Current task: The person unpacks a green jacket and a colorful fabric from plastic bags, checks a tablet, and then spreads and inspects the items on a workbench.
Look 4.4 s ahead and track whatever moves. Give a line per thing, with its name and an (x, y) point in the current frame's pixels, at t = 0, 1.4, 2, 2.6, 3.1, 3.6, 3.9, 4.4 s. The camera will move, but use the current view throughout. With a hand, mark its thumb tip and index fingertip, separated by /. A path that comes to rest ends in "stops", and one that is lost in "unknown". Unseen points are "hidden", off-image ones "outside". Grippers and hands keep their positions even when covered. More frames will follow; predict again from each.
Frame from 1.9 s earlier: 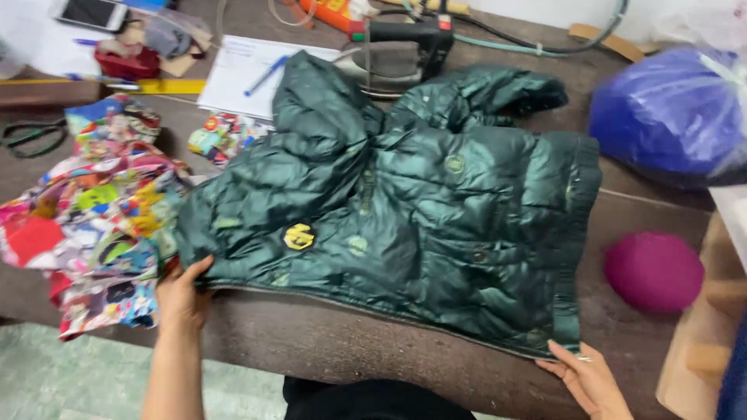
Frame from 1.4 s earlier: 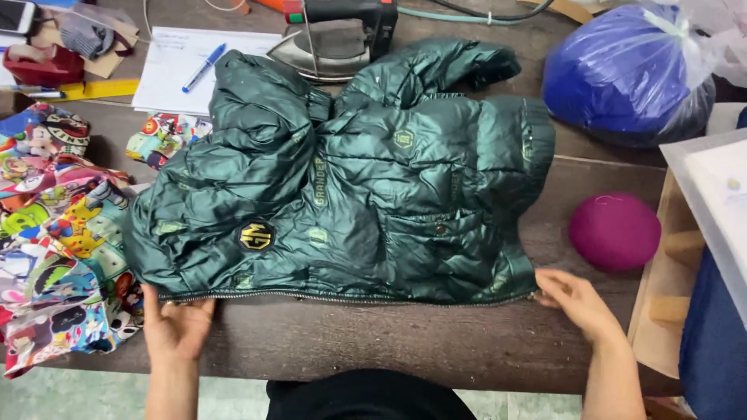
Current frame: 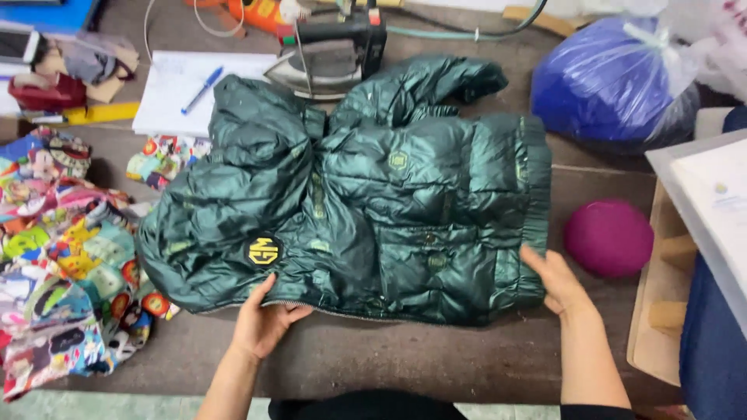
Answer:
green puffer jacket: (353, 196) (354, 232) (349, 224) stops
left hand: (275, 278)/(291, 272) (273, 366)/(265, 370) (292, 284)/(287, 263) (347, 308)/(338, 267) (411, 305)/(410, 281) (411, 307)/(406, 310) (414, 304)/(404, 312) (414, 301)/(409, 306)
right hand: (521, 248)/(511, 246) (532, 274)/(540, 254) (554, 245)/(574, 233) (464, 308)/(475, 274) (455, 296)/(446, 281) (449, 301)/(446, 305) (447, 299)/(447, 308) (450, 298)/(449, 302)

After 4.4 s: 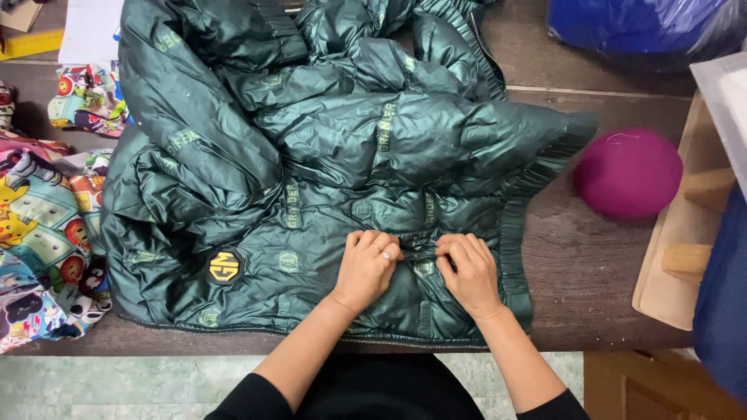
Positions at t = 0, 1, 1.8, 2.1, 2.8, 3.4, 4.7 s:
green puffer jacket: (327, 169) (330, 154) (328, 174) (330, 172) (331, 161) (334, 167) (327, 155)
left hand: (400, 254)/(395, 259) (312, 223)/(304, 174) (249, 169)/(230, 168) (251, 103)/(252, 87) (234, 131)/(203, 90) (197, 162)/(187, 105) (226, 329)/(242, 303)
right hand: (440, 249)/(438, 254) (442, 207)/(451, 169) (462, 139)/(465, 147) (459, 97)/(467, 60) (527, 31)/(552, 3) (537, 118)/(540, 97) (549, 269)/(552, 265)

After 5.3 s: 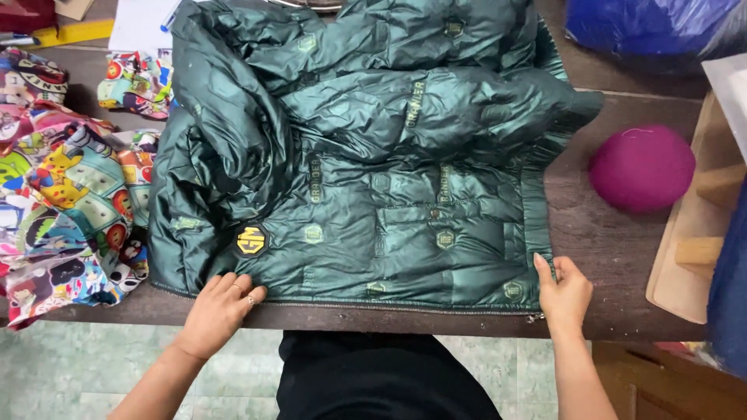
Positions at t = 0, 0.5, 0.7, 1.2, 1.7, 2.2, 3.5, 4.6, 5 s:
left hand: (251, 299)/(257, 294) (367, 279)/(372, 240) (392, 284)/(382, 232) (361, 291)/(330, 224) (341, 287)/(311, 223) stops
right hand: (539, 257)/(550, 277) (463, 245)/(474, 217) (412, 269)/(421, 229) (447, 258)/(463, 219) (489, 253)/(507, 219) stops

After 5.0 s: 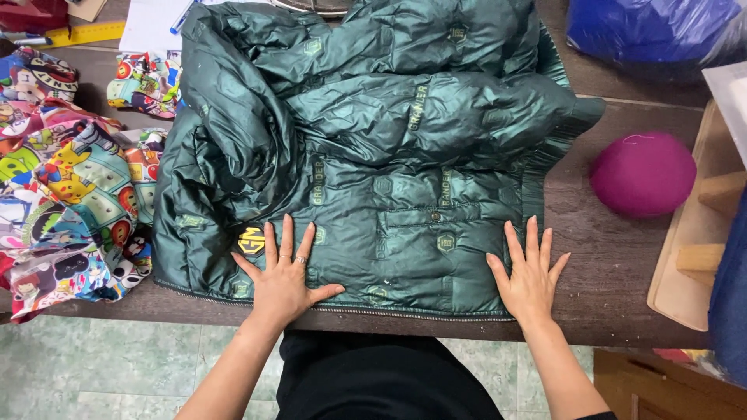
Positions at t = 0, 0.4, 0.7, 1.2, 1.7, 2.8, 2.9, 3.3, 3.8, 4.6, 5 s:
left hand: (341, 290)/(313, 226) (342, 291)/(313, 225) (342, 290)/(313, 226) (342, 290)/(313, 225) (343, 291)/(313, 225) (342, 291)/(313, 225) (343, 291)/(313, 225) (340, 303)/(314, 226) (343, 312)/(317, 228) (392, 309)/(388, 249) (393, 309)/(386, 248)

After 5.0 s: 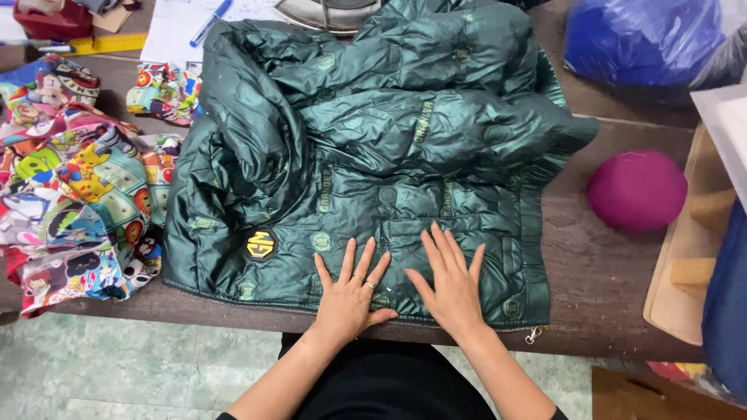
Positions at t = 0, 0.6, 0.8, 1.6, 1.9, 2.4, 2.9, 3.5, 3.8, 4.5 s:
green puffer jacket: (370, 160) (370, 160) (370, 160) (412, 151) (402, 156) (392, 152) (368, 138) (370, 143) (373, 136) (377, 139)
left hand: (395, 316)/(390, 255) (363, 296)/(367, 270) (282, 259)/(284, 252) (167, 163)/(157, 157) (213, 140)/(208, 144) (203, 154)/(193, 139) (271, 177)/(261, 116) (267, 168)/(257, 151) (234, 122)/(238, 139) (229, 136)/(233, 129)
right hand: (407, 272)/(421, 235) (334, 237)/(332, 205) (301, 195)/(308, 153) (419, 114)/(425, 103) (424, 130)/(428, 124) (421, 113)/(429, 105) (365, 79)/(377, 57) (323, 33)/(335, 45) (441, 20)/(447, 20) (438, 87)/(440, 93)

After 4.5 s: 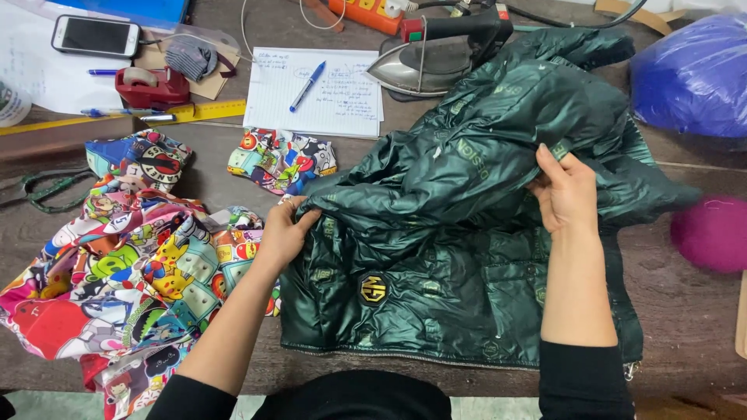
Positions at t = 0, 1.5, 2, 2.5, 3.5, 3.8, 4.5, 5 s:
green puffer jacket: (467, 201) (459, 196) (442, 191) (451, 185) (457, 192) stops
left hand: (320, 211)/(322, 202) (307, 177)/(309, 181) (285, 170)/(271, 157) (281, 193)/(292, 183) (293, 233)/(279, 196) (266, 217)/(277, 193) (389, 285)/(398, 237) (375, 309)/(381, 241)
right hand: (540, 150)/(539, 154) (543, 86)/(543, 77) (451, 193)/(441, 194) (458, 187)/(470, 166) (590, 263)/(612, 262) (621, 259)/(634, 264) (481, 251)/(492, 222) (507, 273)/(505, 253)

